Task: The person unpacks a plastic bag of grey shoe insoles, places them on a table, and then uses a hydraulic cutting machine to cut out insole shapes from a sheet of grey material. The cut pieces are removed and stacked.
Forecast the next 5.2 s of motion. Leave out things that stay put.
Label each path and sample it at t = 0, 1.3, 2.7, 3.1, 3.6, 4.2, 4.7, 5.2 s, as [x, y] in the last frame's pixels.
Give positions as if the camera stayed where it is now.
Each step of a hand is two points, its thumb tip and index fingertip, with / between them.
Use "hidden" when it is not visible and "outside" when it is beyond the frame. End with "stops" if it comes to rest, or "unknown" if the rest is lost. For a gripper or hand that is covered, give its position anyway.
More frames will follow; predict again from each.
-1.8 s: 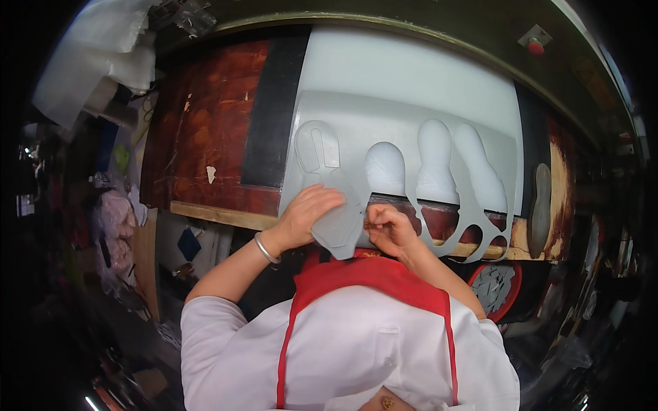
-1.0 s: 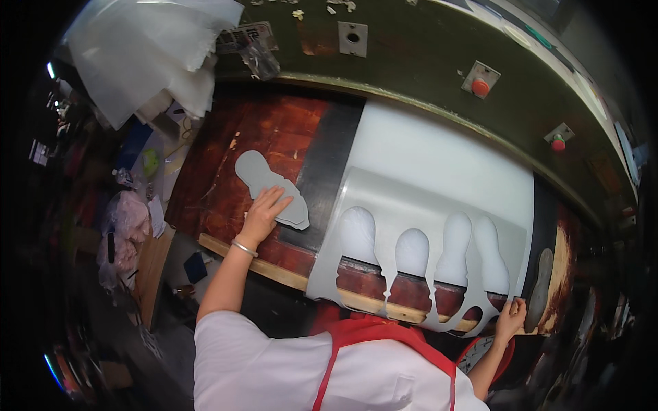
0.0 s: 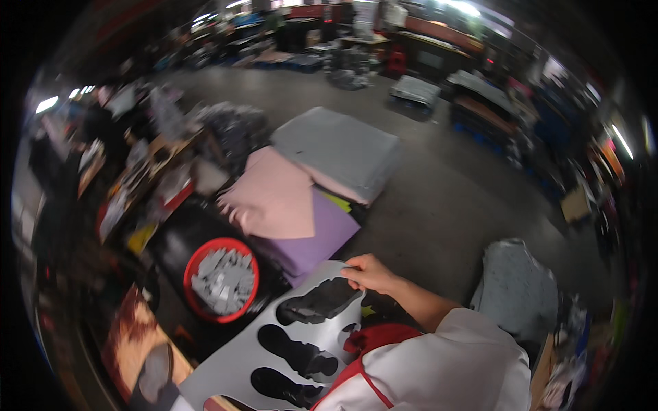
grey sheet with insole cutouts: [272, 344] [545, 236] hidden hidden hidden hidden hidden hidden
large grey material sheet: [337, 147] [337, 147] [337, 147] [348, 157] [349, 124] [393, 108] [458, 126] [486, 222]
left hand: outside [535, 184]/[539, 179] [359, 200]/[357, 201] [346, 192]/[347, 201] [359, 143]/[360, 148] [407, 151]/[401, 156] [469, 192]/[469, 192] [512, 272]/[501, 274]
right hand: [343, 271]/[346, 279] [549, 309]/[550, 309] [470, 255]/[469, 257] [464, 217]/[464, 221] [463, 225]/[462, 227] [453, 223]/[451, 225] [448, 175]/[436, 170] [449, 216]/[436, 217]

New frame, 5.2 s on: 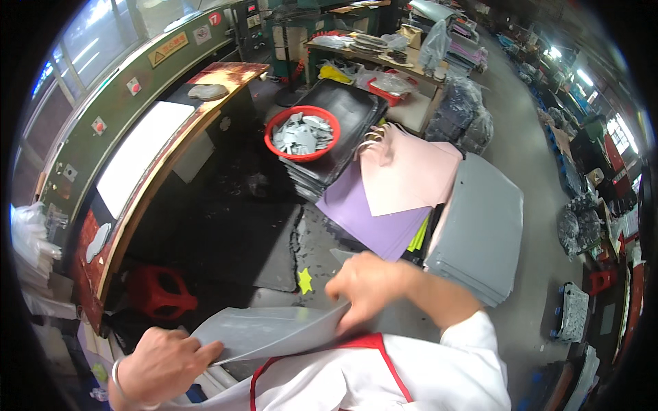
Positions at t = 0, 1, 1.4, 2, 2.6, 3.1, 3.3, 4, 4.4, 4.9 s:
large grey material sheet: [272, 331] [123, 89] [142, 146] [141, 164] [138, 146] [132, 154] [132, 158] [127, 158] [129, 158] [119, 149]
sole-shaped cutting die: [208, 92] [208, 92] [208, 92] [208, 92] [208, 92] [208, 92] [208, 92] [116, 177] [112, 186] [105, 172]
sliding wooden press table with cutting board: [144, 164] [144, 164] [144, 164] [144, 164] [144, 164] [144, 164] [144, 164] [144, 164] [144, 164] [155, 193]
left hand: [200, 363]/[209, 350] [85, 106]/[89, 82] [132, 235]/[125, 245] [112, 210]/[107, 209] [112, 213]/[110, 218] [119, 207]/[114, 211] [119, 204]/[114, 209] [124, 207]/[116, 207] [123, 207]/[116, 207] [115, 202]/[112, 203]
right hand: [347, 317]/[348, 297] [189, 152]/[192, 157] [209, 132]/[211, 130] [189, 106]/[193, 99] [194, 114]/[200, 112] [217, 101]/[210, 87] [204, 98]/[198, 81] [125, 183]/[123, 172] [124, 200]/[118, 183] [140, 85]/[154, 72]

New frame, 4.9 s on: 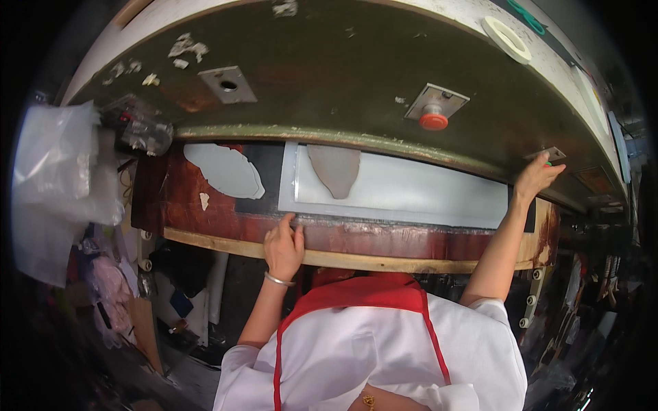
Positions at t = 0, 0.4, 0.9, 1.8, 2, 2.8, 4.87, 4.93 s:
sole-shaped cutting die: [334, 169] [334, 169] [334, 169] [372, 221] [383, 204] hidden [431, 150] [431, 150]
sliding wooden press table with cutting board: [355, 211] [362, 193] [367, 205] [342, 239] [342, 229] [331, 183] [375, 191] [376, 188]
left hand: [298, 223]/[292, 213] [300, 179]/[298, 178] [300, 217]/[298, 218] [301, 301]/[299, 300] [301, 284]/[299, 283] [312, 181]/[309, 179] [294, 202]/[293, 204] [292, 191]/[291, 192]
right hand: [542, 154]/[560, 172] [517, 164]/[545, 178] [435, 234]/[435, 233] [374, 269]/[398, 238] [381, 248]/[406, 217] [528, 168]/[550, 172] [513, 124]/[545, 140] [512, 128]/[543, 149]

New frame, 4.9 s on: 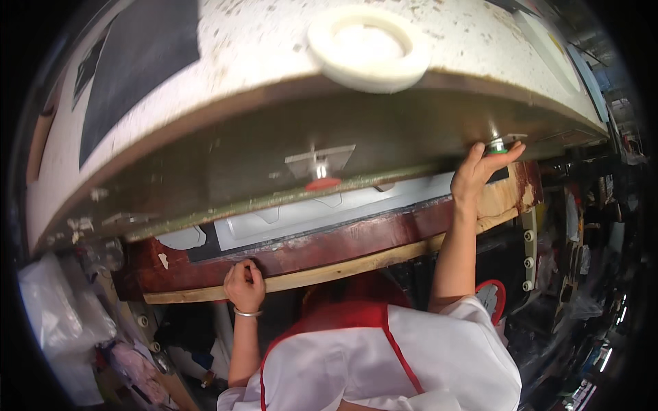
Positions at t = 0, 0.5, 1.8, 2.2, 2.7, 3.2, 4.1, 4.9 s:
large grey material sheet: [334, 208] [334, 208] [347, 249] [339, 222] [323, 212] [323, 212] [344, 243] [342, 271]
sole-shaped cutting die: [385, 187] hidden [418, 225] [417, 194] [415, 183] [413, 171] [410, 240] [438, 235]
sliding wooden press table with cutting board: [339, 234] [346, 226] [356, 278] [361, 250] [366, 229] [455, 225] [413, 323] [413, 323]
left hand: [252, 265]/[252, 267] [244, 255]/[244, 259] [254, 305]/[243, 302] [238, 277]/[224, 264] [252, 263]/[251, 255] [249, 262]/[246, 261] [241, 322]/[237, 320] [246, 346]/[243, 347]
right hand: [478, 135]/[521, 145] [402, 238]/[405, 236] [420, 265]/[451, 237] [419, 210]/[461, 176] [459, 143]/[510, 141] [390, 241]/[393, 241] [406, 282]/[424, 256] [430, 276]/[468, 251]

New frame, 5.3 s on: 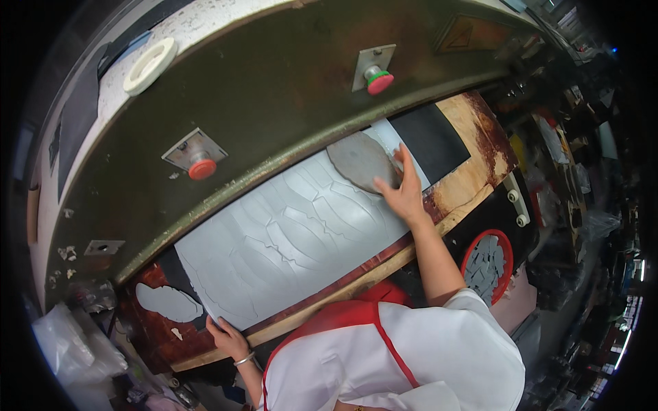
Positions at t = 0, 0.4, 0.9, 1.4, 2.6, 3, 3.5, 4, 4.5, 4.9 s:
large grey material sheet: [298, 234] [275, 212] [280, 195] [265, 212] [306, 235] [306, 241] [320, 248] [325, 253] [312, 257] [312, 255]
sole-shaped cutting die: [364, 162] [396, 171] [432, 183] [464, 195] stops
stack of grey cut insoles: hidden hidden hidden hidden hidden [388, 254] [263, 187] [360, 263] [369, 264] [121, 209]
sliding wooden press table with cutting board: [319, 236] [297, 203] [287, 211] [230, 228] [321, 225] stops
left hand: [218, 318]/[209, 315] [182, 268]/[177, 266] [193, 262]/[186, 259] [226, 280]/[214, 277] [273, 299]/[271, 291] [380, 257]/[391, 236] [221, 202]/[221, 185] [367, 295]/[392, 280] [361, 274]/[389, 261] [109, 227]/[111, 197]
right hand: [374, 176]/[403, 141] [356, 76]/[411, 55] [353, 202]/[352, 192] [388, 169]/[394, 165] [435, 216]/[441, 193] [403, 238]/[395, 215] [419, 259]/[417, 258] [412, 286]/[402, 275] [408, 277]/[396, 264] [402, 280]/[398, 266]

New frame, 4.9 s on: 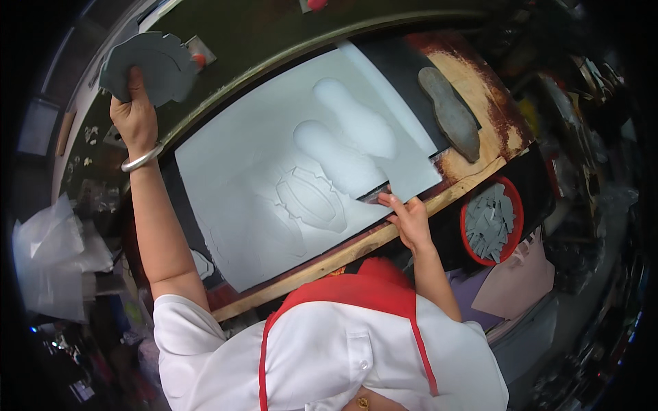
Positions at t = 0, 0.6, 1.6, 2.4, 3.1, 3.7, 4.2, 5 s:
large grey material sheet: [298, 164] [288, 164] [272, 178] [258, 187] [229, 179] [221, 185] [241, 189] [294, 180]
stack of grey cut insoles: [150, 70] [298, 194] [246, 215] [222, 236] [108, 247] [173, 267] stops
left hand: [140, 74]/[147, 65] [308, 209]/[313, 184] [255, 222]/[252, 205] [237, 268]/[237, 250] [88, 267]/[84, 257] [186, 271]/[183, 259] [257, 270]/[238, 260] [214, 252]/[202, 249]
right hand: [391, 198]/[389, 187] [353, 212]/[335, 209] [308, 245]/[295, 233] [271, 270]/[263, 251] [349, 254]/[339, 258] [395, 199]/[390, 204] [447, 140]/[451, 141] [470, 164]/[484, 139]

